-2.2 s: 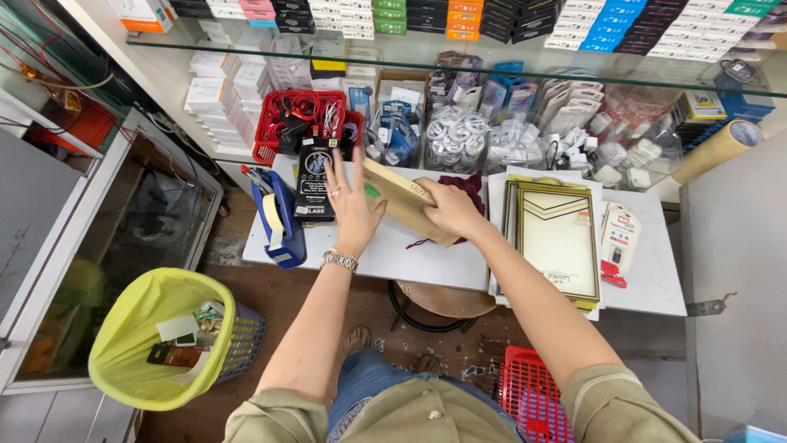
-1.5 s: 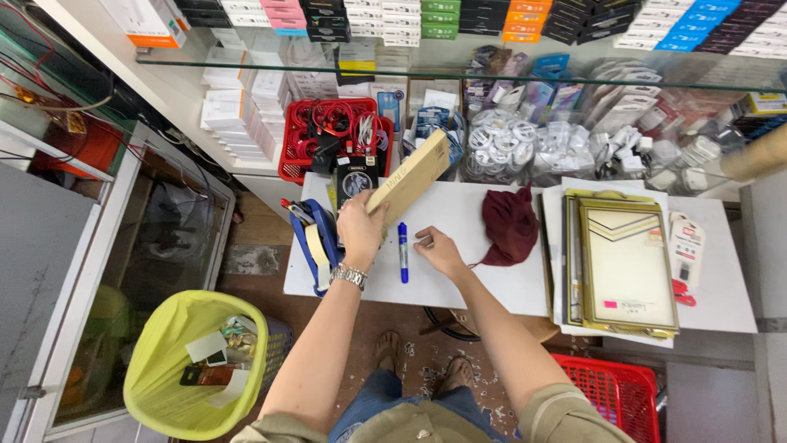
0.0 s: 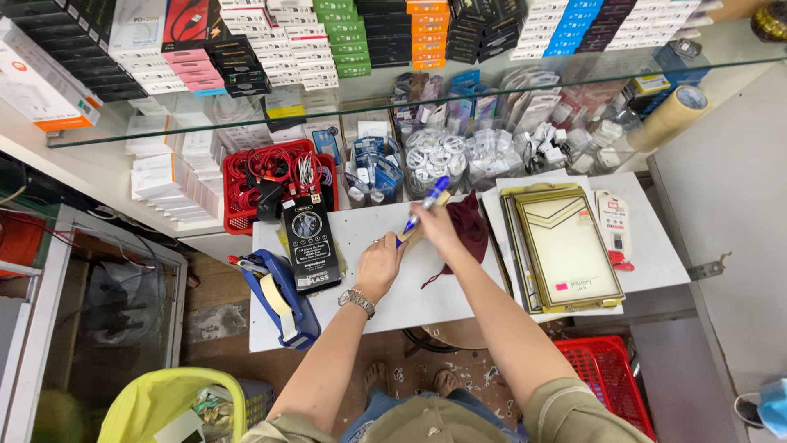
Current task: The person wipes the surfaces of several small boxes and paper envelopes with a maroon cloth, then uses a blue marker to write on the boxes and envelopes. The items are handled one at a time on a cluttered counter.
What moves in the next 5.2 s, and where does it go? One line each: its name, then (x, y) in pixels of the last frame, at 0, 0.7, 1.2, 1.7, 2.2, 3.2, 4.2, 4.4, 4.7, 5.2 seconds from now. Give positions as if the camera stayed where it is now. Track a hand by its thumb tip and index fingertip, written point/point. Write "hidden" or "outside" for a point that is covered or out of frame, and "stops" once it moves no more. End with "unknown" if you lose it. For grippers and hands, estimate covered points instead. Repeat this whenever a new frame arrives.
blue marker: (424, 208) (437, 204) (432, 211) (433, 210) (432, 210) (441, 205) (443, 204) (457, 196) (448, 201) (468, 193)
blue marker cap: (400, 240) (382, 232) stops
left hand: (409, 242)/(394, 245) (404, 242)/(382, 235) (394, 229)/(381, 235) stops
right hand: (413, 203)/(413, 211) (412, 213)/(417, 213) (408, 218)/(413, 217) (409, 219)/(414, 217) (411, 217)/(417, 216) (415, 213)/(420, 213) (417, 209)/(422, 209) (426, 200)/(431, 200) (421, 205)/(426, 204) (436, 191)/(438, 189)

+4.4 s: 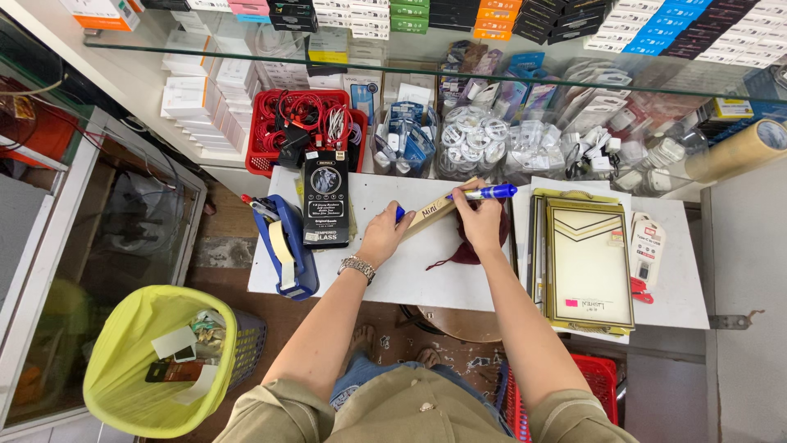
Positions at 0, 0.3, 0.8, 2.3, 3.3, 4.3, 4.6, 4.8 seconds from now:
tan cardboard box with white face: (440, 204) (439, 204) (440, 204) (421, 230) (417, 227) (445, 233) stops
blue marker: (486, 193) (475, 197) (498, 192) (496, 221) (480, 278) (480, 228) stops
blue marker cap: (400, 213) (399, 212) (398, 215) (361, 227) (395, 214) (418, 232) stops
left hand: (413, 213)/(397, 217) (413, 214)/(397, 218) (412, 216)/(396, 220) (387, 244)/(372, 231) (416, 230)/(399, 218) (426, 251)/(416, 235) stops
right hand: (452, 191)/(457, 192) (446, 195)/(450, 195) (464, 183)/(467, 182) (471, 207)/(483, 200) (457, 262)/(455, 251) (452, 229)/(458, 230) stops

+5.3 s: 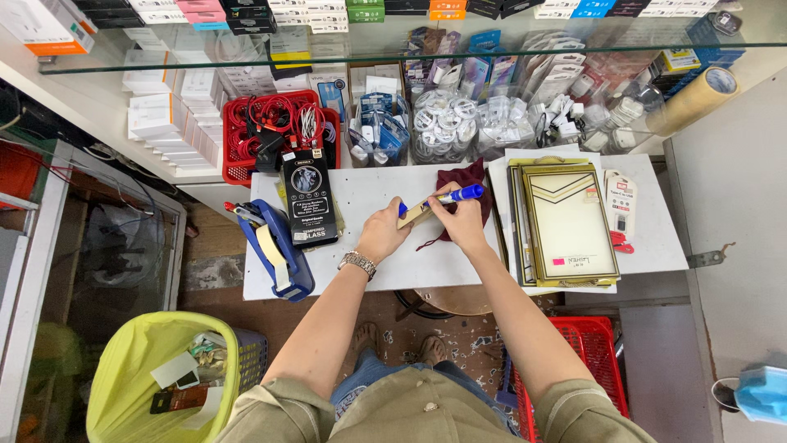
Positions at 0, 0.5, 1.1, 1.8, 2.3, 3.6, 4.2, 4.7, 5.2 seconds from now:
tan cardboard box with white face: (424, 206) (425, 205) (428, 203) (431, 203) (431, 202) (367, 217) stops
blue marker: (456, 196) (458, 193) (462, 192) (469, 189) (470, 183) (596, 230) (644, 233) (612, 225) (587, 221)
blue marker cap: (402, 208) (402, 208) (401, 209) (401, 209) (400, 208) (493, 226) (507, 234) (495, 225) (479, 215)
gold-framed cream box with pink sticker: (571, 224) (571, 224) (571, 224) (571, 224) (571, 224) (568, 229) (576, 223) (554, 213) (536, 203)
left hand: (412, 225)/(399, 213) (412, 226)/(400, 214) (411, 225)/(400, 213) (411, 226)/(400, 213) (407, 227)/(398, 213) (511, 232)/(501, 234) (529, 243)/(518, 237) (515, 227)/(508, 228) (501, 215)/(491, 217)
right hand: (430, 200)/(437, 199) (433, 201)/(440, 201) (436, 197)/(441, 198) (441, 191)/(447, 191) (445, 186)/(449, 187) (589, 220)/(604, 214) (614, 234)/(639, 209) (576, 232)/(604, 199) (552, 230)/(577, 195)

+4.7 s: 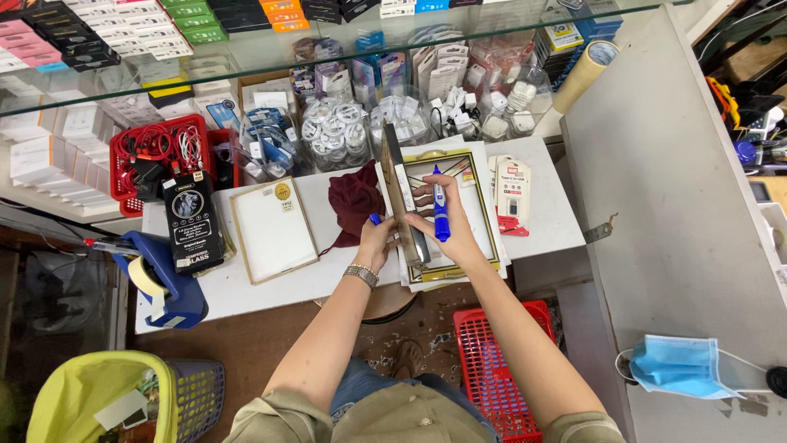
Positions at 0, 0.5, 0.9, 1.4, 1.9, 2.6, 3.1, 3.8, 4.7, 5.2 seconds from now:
blue marker: (439, 206) (413, 205) (376, 200) (313, 219) (408, 197) (482, 205) (440, 212) (428, 202) (456, 183) (460, 186)
blue marker cap: (375, 219) (357, 211) (302, 219) (238, 240) (348, 205) (394, 222) (381, 208) (347, 192) (354, 196) (355, 197)
gold-framed cream box with pink sticker: (402, 201) (381, 193) (330, 194) (273, 224) (260, 224) stops
gold-framed box with yellow and black back: (460, 215) (460, 215) (460, 215) (460, 215) (460, 215) (436, 203) (401, 192) (379, 186) (397, 179) (398, 178)
left hand: (395, 219)/(389, 220) (379, 208)/(369, 212) (324, 218)/(314, 217) (258, 236)/(250, 237) (364, 208)/(358, 208) (410, 224)/(413, 226) (395, 204)/(399, 205) (370, 206)/(351, 193) (364, 208)/(358, 192) (360, 204)/(362, 194)
right hand: (407, 217)/(425, 180) (383, 219)/(400, 180) (354, 212)/(364, 180) (306, 225)/(310, 208) (394, 189)/(407, 177) (451, 214)/(472, 183) (406, 228)/(424, 189) (403, 192)/(423, 173) (423, 170)/(465, 151) (425, 173)/(469, 153)

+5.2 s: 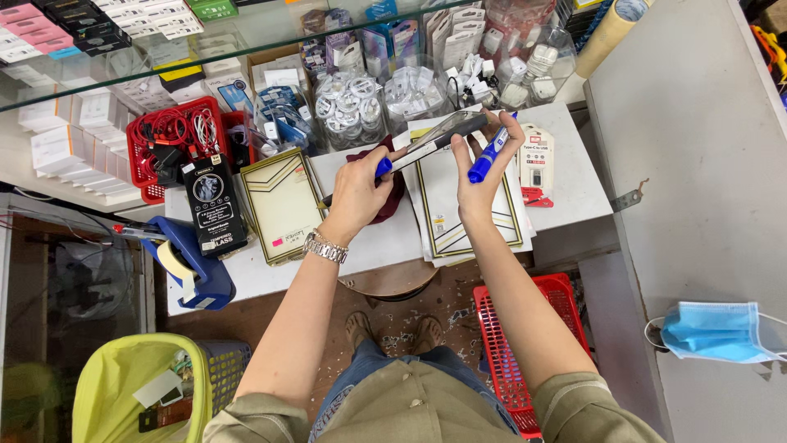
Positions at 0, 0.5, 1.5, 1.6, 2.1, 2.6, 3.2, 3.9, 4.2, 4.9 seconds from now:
blue marker: (491, 150) (490, 147) (468, 163) (463, 163) (448, 158) (439, 159) (450, 161) (441, 157) (448, 157) (433, 162)
blue marker cap: (382, 169) (380, 168) (370, 170) (371, 172) (359, 176) (344, 177) (308, 152) (326, 169) (336, 172) (324, 172)
gold-framed box with yellow and black back: (425, 146) (434, 143) (419, 141) (418, 142) (404, 146) (388, 149) (350, 155) (366, 155) (374, 155) (358, 156)
left hand: (388, 176)/(390, 165) (393, 177)/(377, 173) (396, 176)/(371, 178) (392, 180)/(374, 177) (375, 186)/(364, 178) (362, 184)/(349, 179) (328, 156)/(318, 160) (345, 171)/(342, 172) (352, 175)/(350, 176) (339, 175)/(336, 176)
right hand: (454, 139)/(500, 115) (455, 137)/(497, 112) (447, 158)/(457, 143) (442, 159)/(453, 143) (422, 153)/(431, 137) (413, 151)/(420, 136) (422, 158)/(437, 128) (413, 158)/(420, 127) (419, 160)/(427, 129) (406, 161)/(413, 133)

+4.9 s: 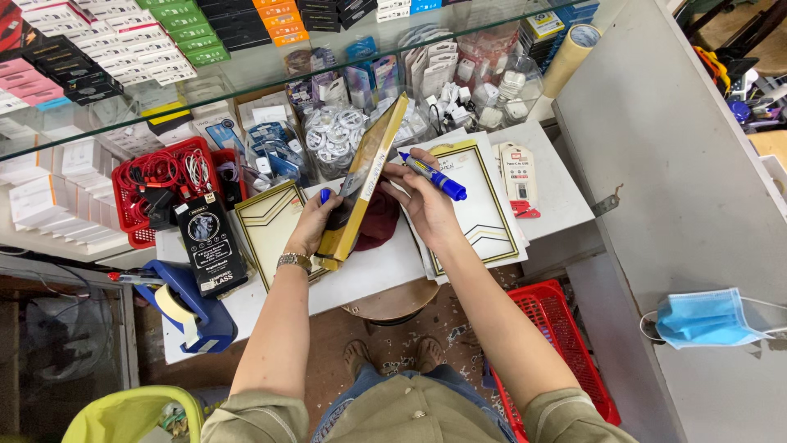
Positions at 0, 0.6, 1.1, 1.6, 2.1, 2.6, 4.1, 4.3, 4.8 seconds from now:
blue marker: (434, 177) (474, 164) (465, 167) (468, 167) (469, 166) (473, 166) (524, 184) (533, 185) (452, 223)
blue marker cap: (325, 196) (404, 182) (408, 181) (411, 181) (412, 181) (413, 182) (419, 208) (406, 197) (412, 165)
gold-framed box with yellow and black back: (365, 176) (439, 174) (437, 173) (439, 172) (440, 173) (440, 174) (438, 193) (421, 179) (429, 153)
left hand: (339, 198)/(337, 200) (415, 195)/(406, 179) (417, 197)/(410, 174) (419, 196)/(412, 175) (421, 196)/(415, 175) (422, 195)/(415, 180) (411, 218)/(432, 196) (402, 208)/(417, 185) (446, 169)/(427, 168)
right hand: (409, 178)/(413, 152) (443, 165)/(442, 157) (436, 169)/(444, 170) (440, 167)/(447, 169) (443, 168)/(451, 170) (446, 166)/(455, 169) (496, 162)/(482, 168) (496, 173)/(491, 172) (432, 220)/(449, 197)

